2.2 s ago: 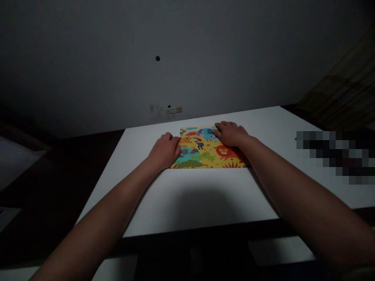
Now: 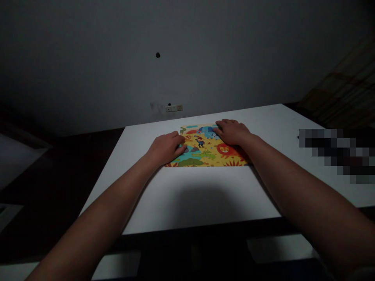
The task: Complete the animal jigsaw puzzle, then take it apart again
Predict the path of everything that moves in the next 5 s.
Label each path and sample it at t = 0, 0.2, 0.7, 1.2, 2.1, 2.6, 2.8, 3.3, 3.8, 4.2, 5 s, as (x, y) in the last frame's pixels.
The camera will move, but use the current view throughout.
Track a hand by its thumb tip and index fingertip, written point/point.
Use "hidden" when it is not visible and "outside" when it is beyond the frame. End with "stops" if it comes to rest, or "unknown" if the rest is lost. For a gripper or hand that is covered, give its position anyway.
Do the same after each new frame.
animal jigsaw puzzle: (209, 146) (209, 146) (209, 146) (209, 146) (219, 141) (219, 141) (219, 141) (219, 141) (219, 140) (222, 137) (224, 136)
stack of green-backed puzzle pieces: hidden hidden hidden hidden (182, 143) (183, 142) (185, 141) (189, 141) (203, 128) (204, 127) (206, 127)
left hand: (185, 147)/(183, 144) (186, 145)/(186, 141) (179, 136)/(184, 134) (191, 145)/(189, 144) (183, 133)/(181, 135) (179, 143)/(184, 129) (180, 141)/(186, 133) (185, 142)/(191, 134) (190, 158)/(189, 138) (193, 160)/(196, 147) (188, 154)/(192, 149)
right hand: (213, 128)/(216, 124) (211, 127)/(211, 122) (192, 149)/(193, 150) (192, 167)/(183, 144) (187, 144)/(183, 138) (192, 142)/(193, 145) (191, 142)/(192, 146) (187, 148)/(187, 143) (202, 130)/(204, 132) (203, 131)/(206, 131) (205, 130)/(209, 131)

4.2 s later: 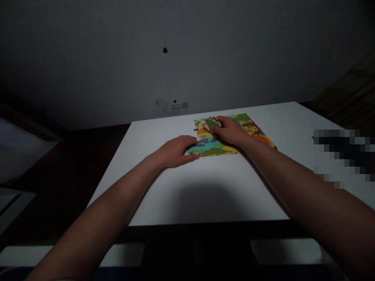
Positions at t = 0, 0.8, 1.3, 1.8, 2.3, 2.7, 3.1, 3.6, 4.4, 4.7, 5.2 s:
animal jigsaw puzzle: (230, 135) (231, 134) (231, 134) (231, 134) (231, 134) (231, 134) (231, 134) (231, 134) (231, 134) (225, 137) (223, 139)
stack of green-backed puzzle pieces: (211, 124) (213, 124) (213, 125) (211, 125) (210, 125) (210, 125) (210, 125) (205, 127) (213, 124) (208, 123) (203, 128)
left hand: (199, 157)/(201, 144) (194, 151)/(197, 146) (194, 152)/(200, 144) (194, 152)/(200, 146) (194, 152)/(200, 144) (193, 151)/(201, 139) (193, 150)/(201, 137) (191, 143)/(197, 135) (196, 149)/(196, 140) (202, 157)/(204, 141) (197, 156)/(205, 144)
right hand: (210, 128)/(212, 128) (211, 127)/(216, 128) (209, 127)/(215, 129) (209, 130)/(215, 129) (209, 129)/(214, 129) (209, 129)/(214, 130) (209, 129)/(214, 129) (202, 132)/(202, 125) (211, 127)/(212, 123) (206, 125)/(208, 122) (201, 131)/(203, 127)

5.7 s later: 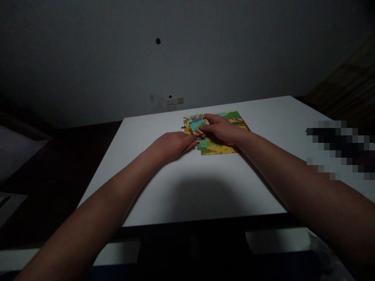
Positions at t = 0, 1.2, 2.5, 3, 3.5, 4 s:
stack of green-backed puzzle pieces: (197, 125) (204, 119) (199, 127) stops
left hand: (194, 145)/(195, 143) (189, 146)/(192, 131) (192, 149)/(193, 140) (189, 148)/(190, 143) (187, 144)/(193, 143) (185, 143)/(193, 142)
right hand: (196, 130)/(198, 125) (203, 122)/(202, 118) (198, 130)/(199, 126) (198, 130)/(200, 125) (199, 127)/(199, 125) (200, 123)/(200, 124)

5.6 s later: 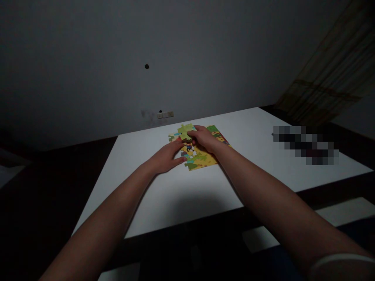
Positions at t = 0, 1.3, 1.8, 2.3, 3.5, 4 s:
animal jigsaw puzzle: (201, 149) (201, 149) (201, 149) (201, 149) (207, 155) (207, 157)
stack of green-backed puzzle pieces: (187, 132) (185, 132) (180, 138) (185, 133) (184, 131) (187, 128)
left hand: (186, 159)/(189, 146) (184, 159)/(189, 154) (174, 138)/(175, 140) (172, 140)/(170, 133) (176, 150)/(176, 139) (177, 155)/(184, 147)

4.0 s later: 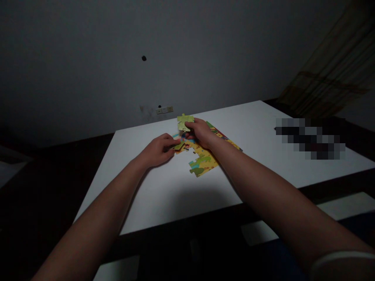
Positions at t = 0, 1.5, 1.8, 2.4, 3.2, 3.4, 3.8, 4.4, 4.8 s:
animal jigsaw puzzle: (206, 151) (206, 151) (206, 151) (206, 151) (205, 153) (203, 155) (203, 158) stops
stack of green-backed puzzle pieces: (186, 123) (184, 125) (183, 124) (177, 128) (184, 124) stops
left hand: (175, 151)/(182, 143) (174, 141)/(179, 138) (173, 142)/(177, 138) (171, 136)/(171, 130) (183, 151)/(184, 140) (184, 152)/(181, 141) (176, 148)/(178, 145) (175, 145)/(178, 145) (178, 148)/(180, 147)
right hand: (184, 124)/(184, 124) (182, 126)/(183, 126) (181, 126)/(183, 125) (175, 127)/(178, 128) (182, 129)/(183, 127) stops

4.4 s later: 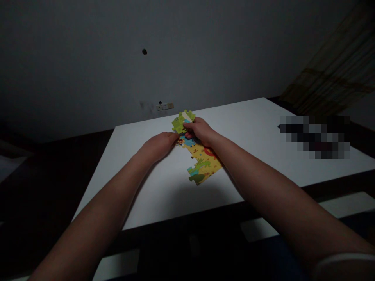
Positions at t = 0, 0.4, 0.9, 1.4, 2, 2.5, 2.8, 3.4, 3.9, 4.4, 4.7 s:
stack of green-backed puzzle pieces: (183, 122) (183, 122) (182, 122) (183, 122) (188, 113) (188, 113) (182, 119) (178, 124) (178, 126) (179, 128) (179, 129)
left hand: (175, 141)/(178, 142) (179, 145)/(180, 144) (177, 147)/(180, 144) (176, 145)/(178, 142) (172, 140)/(177, 132) (171, 137)/(175, 133) (170, 133)/(172, 128) (168, 131)/(172, 122) (169, 134)/(172, 120) (172, 137)/(173, 122) (174, 142)/(173, 124)
right hand: (182, 125)/(182, 125) (181, 126)/(181, 126) (180, 126)/(181, 126) (181, 125)/(182, 125) (186, 115)/(187, 116) (186, 116)/(186, 116) (180, 123)/(181, 120) (177, 127)/(177, 125) (176, 128)/(175, 124) (176, 130)/(175, 125) (177, 131)/(175, 126)

